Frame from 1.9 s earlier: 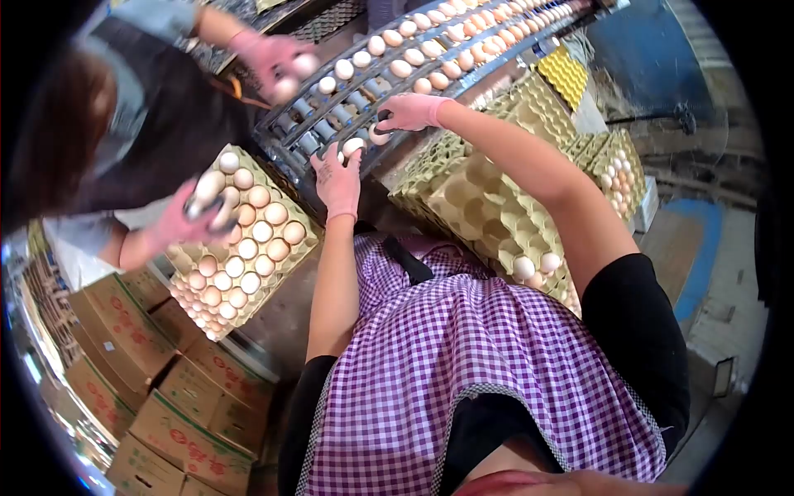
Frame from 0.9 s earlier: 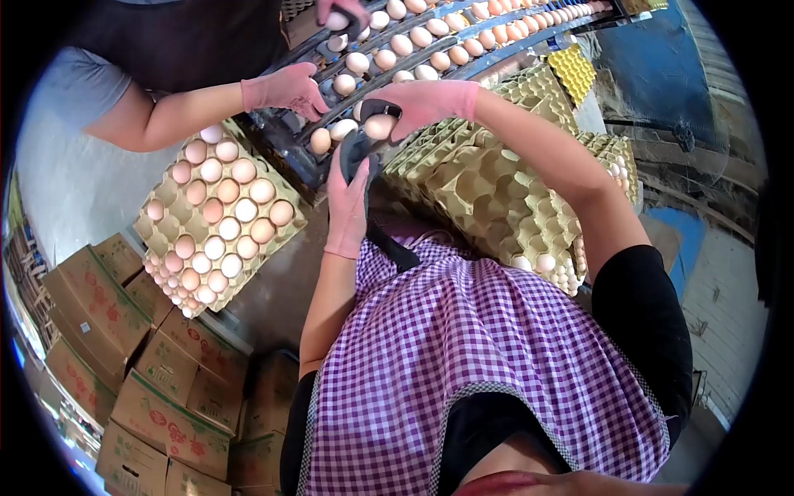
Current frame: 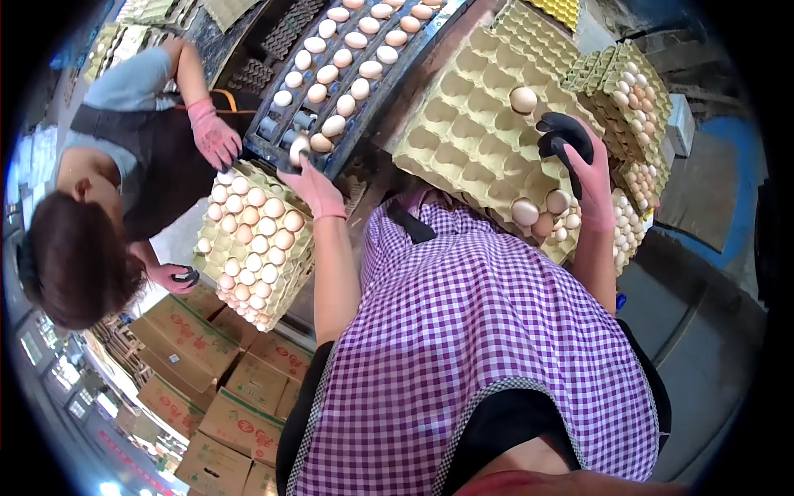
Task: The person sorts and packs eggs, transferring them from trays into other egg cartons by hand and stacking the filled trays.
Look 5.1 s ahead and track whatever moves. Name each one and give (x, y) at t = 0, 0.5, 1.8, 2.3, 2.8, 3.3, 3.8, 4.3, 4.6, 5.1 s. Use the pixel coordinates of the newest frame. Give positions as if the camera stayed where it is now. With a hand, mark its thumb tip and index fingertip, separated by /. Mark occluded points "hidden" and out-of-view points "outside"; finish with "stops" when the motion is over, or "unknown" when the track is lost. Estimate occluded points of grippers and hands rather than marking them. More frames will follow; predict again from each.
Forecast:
pulp egg tray: (490, 130) (490, 130) (490, 130) (490, 130) (490, 130) (490, 130) (559, 120) (610, 74) (554, 23) (541, 44)
pale pink egg: (524, 100) (524, 100) (482, 70) (292, 128) hidden hidden hidden hidden hidden hidden
three white and brown eggs: (541, 213) (541, 213) (547, 191) (308, 86) (298, 94) hidden hidden hidden hidden hidden
left hand: (299, 154)/(286, 152) (360, 121)/(314, 108) (464, 61)/(477, 52) (297, 122)/(279, 121) (318, 148)/(298, 143) (355, 160)/(353, 143) (530, 126)/(525, 70) (528, 139)/(523, 97) (522, 135)/(515, 95) (509, 137)/(500, 102)
right hand: (559, 144)/(548, 121) (574, 196)/(588, 172) (535, 217)/(540, 184) (306, 92)/(305, 70) (315, 109)/(305, 96) (325, 140)/(307, 112) (539, 221)/(575, 176) (639, 155)/(657, 127) (611, 60)/(603, 32) (585, 54)/(571, 35)

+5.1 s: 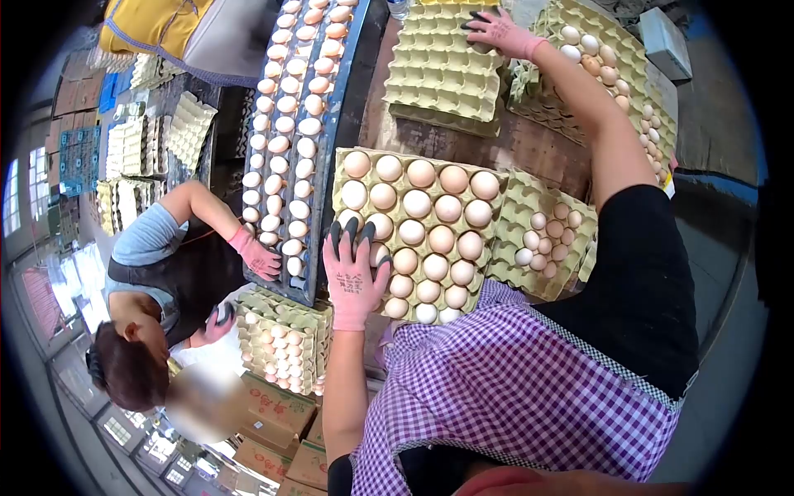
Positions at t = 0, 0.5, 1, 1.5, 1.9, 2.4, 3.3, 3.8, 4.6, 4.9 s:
pulp egg tray: (447, 64) (449, 83) (447, 76) stops
handful of brown eggs: (438, 176) (438, 176) (438, 176) (433, 191) (489, 269) (488, 341) (467, 319) (423, 268) (474, 315) (457, 327)
pale egg: hidden (412, 233) (412, 233) (412, 233) (412, 233) (414, 233) (288, 261) hidden hidden hidden
pair of brown eggs: hidden hidden hidden hidden hidden hidden hidden hidden (381, 298) (414, 274)
left hand: (384, 263)/(362, 239) (384, 264)/(365, 233) (366, 266)/(328, 242) (319, 254)/(306, 230) (325, 239)/(306, 207) (402, 286)/(403, 269) (298, 274)/(289, 254) (346, 448)/(349, 439) (336, 334)/(335, 316) (418, 294)/(426, 277)
right hand: (500, 47)/(470, 36) (492, 74)/(482, 70) (450, 191)/(441, 165) (411, 189)/(418, 169) (512, 275)/(484, 243) (511, 334)/(499, 311) (455, 322)/(456, 308) (427, 281)/(435, 275) (478, 313)/(481, 287) (464, 327)/(464, 306)

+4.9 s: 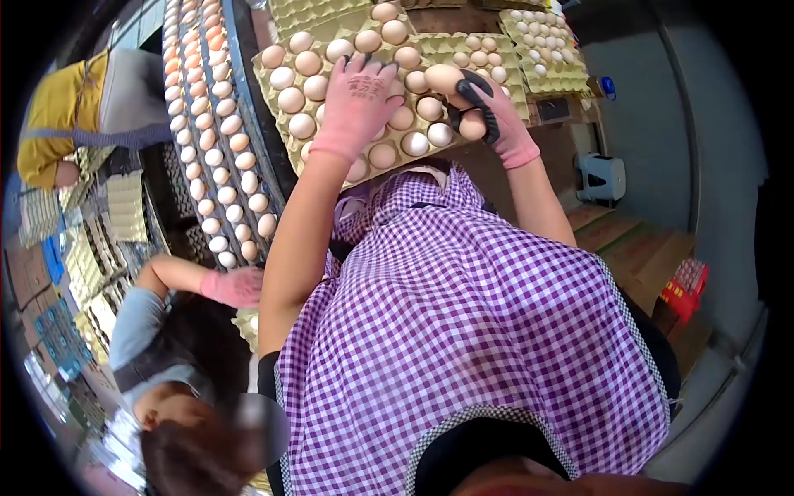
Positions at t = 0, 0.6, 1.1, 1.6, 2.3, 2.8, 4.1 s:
handful of brown eggs: (459, 99) (495, 127) (496, 114) (484, 96) (512, 58) (501, 44) hidden
pair of brown eggs: (378, 81) (354, 94) (301, 200) (368, 171) (437, 56) (436, 40) hidden
left hand: (397, 95)/(391, 69) (365, 88)/(366, 81) (324, 186)/(298, 171) (364, 159)/(344, 141) (449, 55)/(427, 47) (451, 43)/(434, 29) (291, 103)/(278, 93)
right hand: (462, 82)/(448, 77) (512, 115)/(484, 101) (509, 96)/(482, 92) (484, 90)/(470, 82) (508, 58)/(513, 51) (494, 38)/(496, 25) (333, 83)/(319, 61)

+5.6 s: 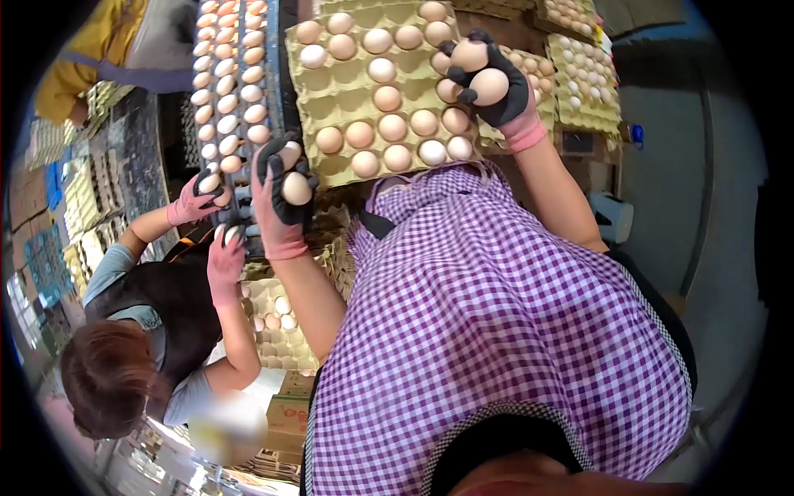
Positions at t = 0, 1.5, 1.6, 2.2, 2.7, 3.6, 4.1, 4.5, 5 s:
handful of light brown eggs: (293, 172) (333, 128) (335, 124) (337, 141) (350, 132) (465, 86) (443, 107) (467, 121) hidden
handful of light brown eggs: (474, 71) (477, 100) (477, 100) (477, 101) (476, 98) (537, 110) (522, 122) (517, 96) hidden
handful of pale eggs: (381, 160) (381, 160) (381, 160) (381, 160) (381, 160) (381, 160) (381, 160) (381, 160) (345, 144)
handful of white and brown eggs: hidden hidden hidden hidden hidden hidden (367, 143) (367, 143) (389, 136)
left hand: (272, 157)/(282, 143) (357, 145)/(343, 117) (359, 145)/(349, 117) (348, 151)/(327, 130) (368, 148)/(350, 117) (469, 95)/(458, 82) (455, 112)/(429, 102) (499, 135)/(484, 118) (360, 140)/(360, 113)
right hand: (500, 47)/(469, 36) (463, 133)/(462, 102) (463, 132)/(462, 102) (464, 131)/(460, 102) (463, 131)/(457, 102) (530, 111)/(538, 102) (516, 133)/(523, 121) (512, 121)/(514, 106) (389, 128)/(376, 108)

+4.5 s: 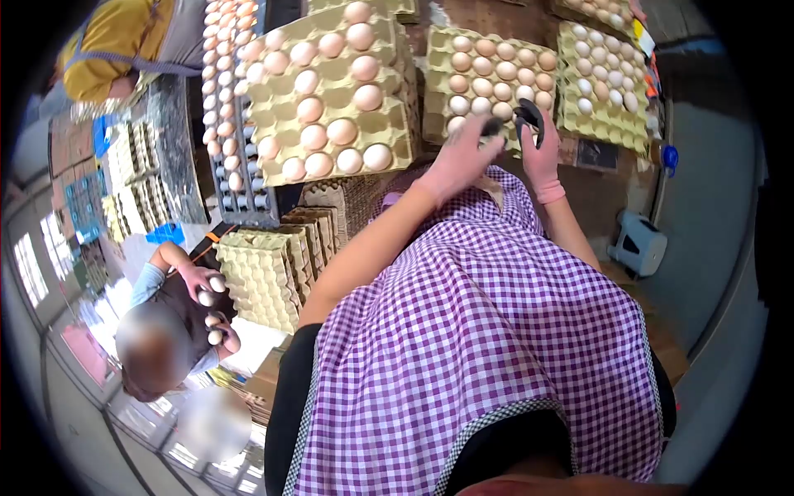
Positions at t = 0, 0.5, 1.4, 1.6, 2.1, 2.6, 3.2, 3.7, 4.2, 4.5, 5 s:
handful of pale eggs: (306, 166) (324, 145) (304, 179) (304, 177) (238, 248) (227, 202) (206, 209) hidden hidden hidden hidden
handful of white and brown eggs: (346, 146) (368, 139) (404, 95) (345, 79) (231, 174) (242, 122) hidden hidden hidden hidden hidden
pair of pale eggs: (263, 66) (263, 66) (263, 66) (263, 66) (263, 66) (263, 66) (263, 66) (258, 29) (258, 43) (199, 91) (222, 70)
pair of light brown eggs: (346, 41) (346, 41) (346, 41) (346, 41) (346, 41) (346, 41) (346, 41) (346, 41) outside outside (268, 40)
left hand: (498, 143)/(487, 120) (336, 144)/(335, 117) (303, 179)/(304, 144) (336, 194)/(323, 164) (261, 239)/(243, 215) (256, 187)/(240, 188) (222, 59)/(202, 45) (273, 14)/outside (271, 63)/(259, 41) (218, 86)/(210, 58) (250, 76)/(238, 56)
right hand: (522, 126)/(526, 109) (364, 134)/(352, 112) (389, 85)/(373, 71) (361, 114)/(343, 89) (238, 179)/(213, 159) (239, 138)/(236, 120) outside outside (391, 0)/outside outside (290, 43)/(273, 17)

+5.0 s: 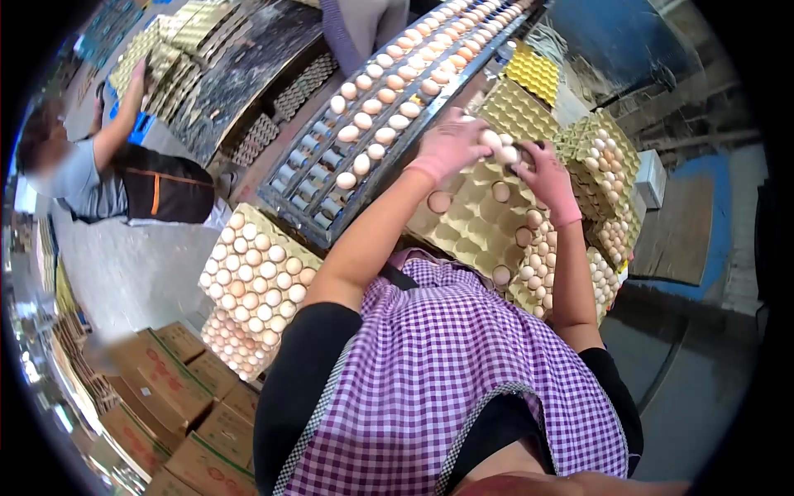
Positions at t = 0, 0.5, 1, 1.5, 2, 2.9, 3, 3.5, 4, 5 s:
pair of pale eggs: (485, 136) (299, 177) (313, 175) hidden hidden hidden hidden hidden hidden hidden
pair of light brown eggs: (511, 154) (350, 147) hidden hidden hidden hidden hidden hidden hidden hidden
pair of pale eggs: (500, 192) (500, 192) (500, 192) (501, 190) (459, 189) (422, 200) (422, 201) (419, 200) (417, 201) (433, 212)
handful of brown eggs: (543, 213) (543, 213) (543, 213) (540, 199) (535, 220) (533, 229) (532, 227) (541, 223) (541, 223) hidden
pale pink egg: (524, 236) (524, 236) (524, 236) (524, 236) (524, 236) (524, 236) (524, 236) (524, 236) (523, 235) (527, 166)
left hand: (481, 151)/(477, 129) (317, 179)/(297, 172) (350, 207)/(334, 187) (503, 198)/(513, 179) (487, 180)/(487, 178) (429, 214)/(433, 191) (430, 212)/(433, 188) (427, 212)/(435, 186) (426, 212)/(426, 188) (437, 186)/(449, 186)
right hand: (512, 164)/(515, 142) (334, 155)/(337, 137) (343, 204)/(336, 188) (542, 194)/(553, 188) (546, 221)/(546, 210) (525, 230)/(530, 226) (526, 225)/(533, 218) (550, 229)/(555, 223) (516, 248)/(524, 233) (514, 161)/(515, 145)

